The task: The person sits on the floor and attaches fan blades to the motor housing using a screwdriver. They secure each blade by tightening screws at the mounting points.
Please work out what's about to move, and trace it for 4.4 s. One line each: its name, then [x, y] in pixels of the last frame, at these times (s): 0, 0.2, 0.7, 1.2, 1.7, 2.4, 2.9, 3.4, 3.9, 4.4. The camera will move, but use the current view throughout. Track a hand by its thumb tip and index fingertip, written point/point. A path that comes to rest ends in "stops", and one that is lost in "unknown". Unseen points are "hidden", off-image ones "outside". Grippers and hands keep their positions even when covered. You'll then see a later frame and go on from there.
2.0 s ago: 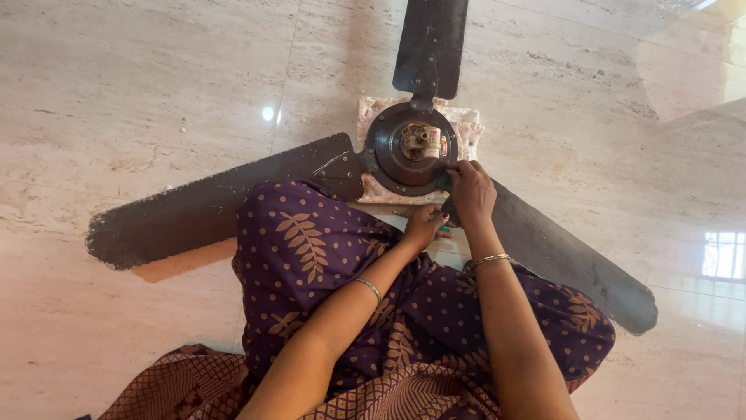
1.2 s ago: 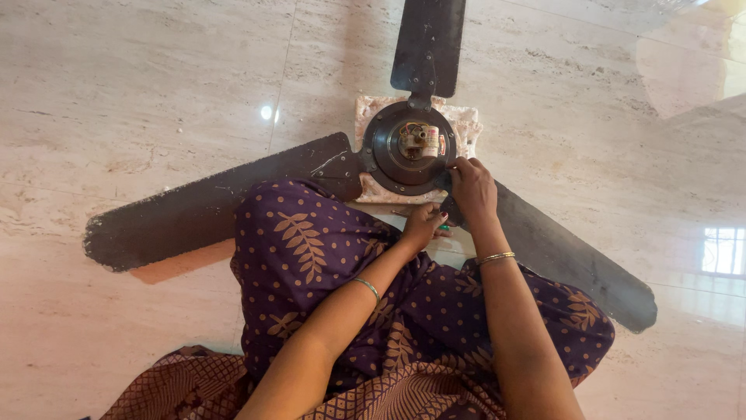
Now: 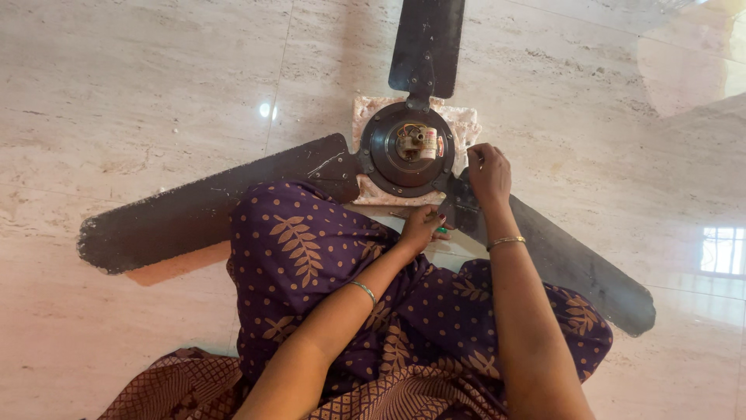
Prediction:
dark brown fan blade: [557, 255] [556, 252] [553, 254] [551, 252] [551, 252] [551, 252] [547, 252] [545, 258] [549, 269] [545, 267]
small metal screw: [480, 165] [473, 167] [454, 173] [474, 218] [475, 217] [476, 215] [467, 200] [437, 190] hidden hidden
left hand: [442, 215]/[445, 216] [440, 215]/[441, 212] [439, 217]/[441, 217] [407, 260]/[396, 253] [430, 275]/[422, 248] [433, 235]/[421, 235] [441, 210]/[439, 221] [439, 210]/[439, 218] [427, 219]/[424, 222] [375, 213]/[373, 181]
right hand: [470, 153]/[470, 152] [471, 144]/[464, 138] [457, 166]/[457, 161] [461, 208]/[462, 201] [508, 225]/[511, 217] [465, 209]/[464, 199] [459, 194]/[459, 184] [439, 189]/[438, 181] [433, 188]/[436, 184] [432, 189]/[438, 187]

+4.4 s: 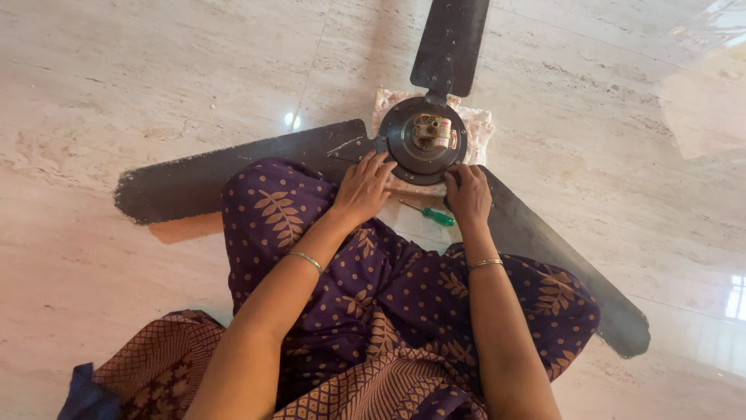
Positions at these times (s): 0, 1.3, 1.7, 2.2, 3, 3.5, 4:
green-handled screwdriver: [432, 213] [421, 211] [424, 215] [474, 169] [465, 162] stops
left hand: [389, 191]/[392, 160] [392, 204]/[396, 164] [393, 203]/[397, 163] [389, 204]/[396, 165] stops
right hand: [446, 174]/[452, 172] [418, 213]/[426, 205] [435, 225]/[441, 208] [485, 159]/[494, 141] [472, 162]/[484, 152] [466, 160]/[477, 149] [463, 158]/[469, 138]

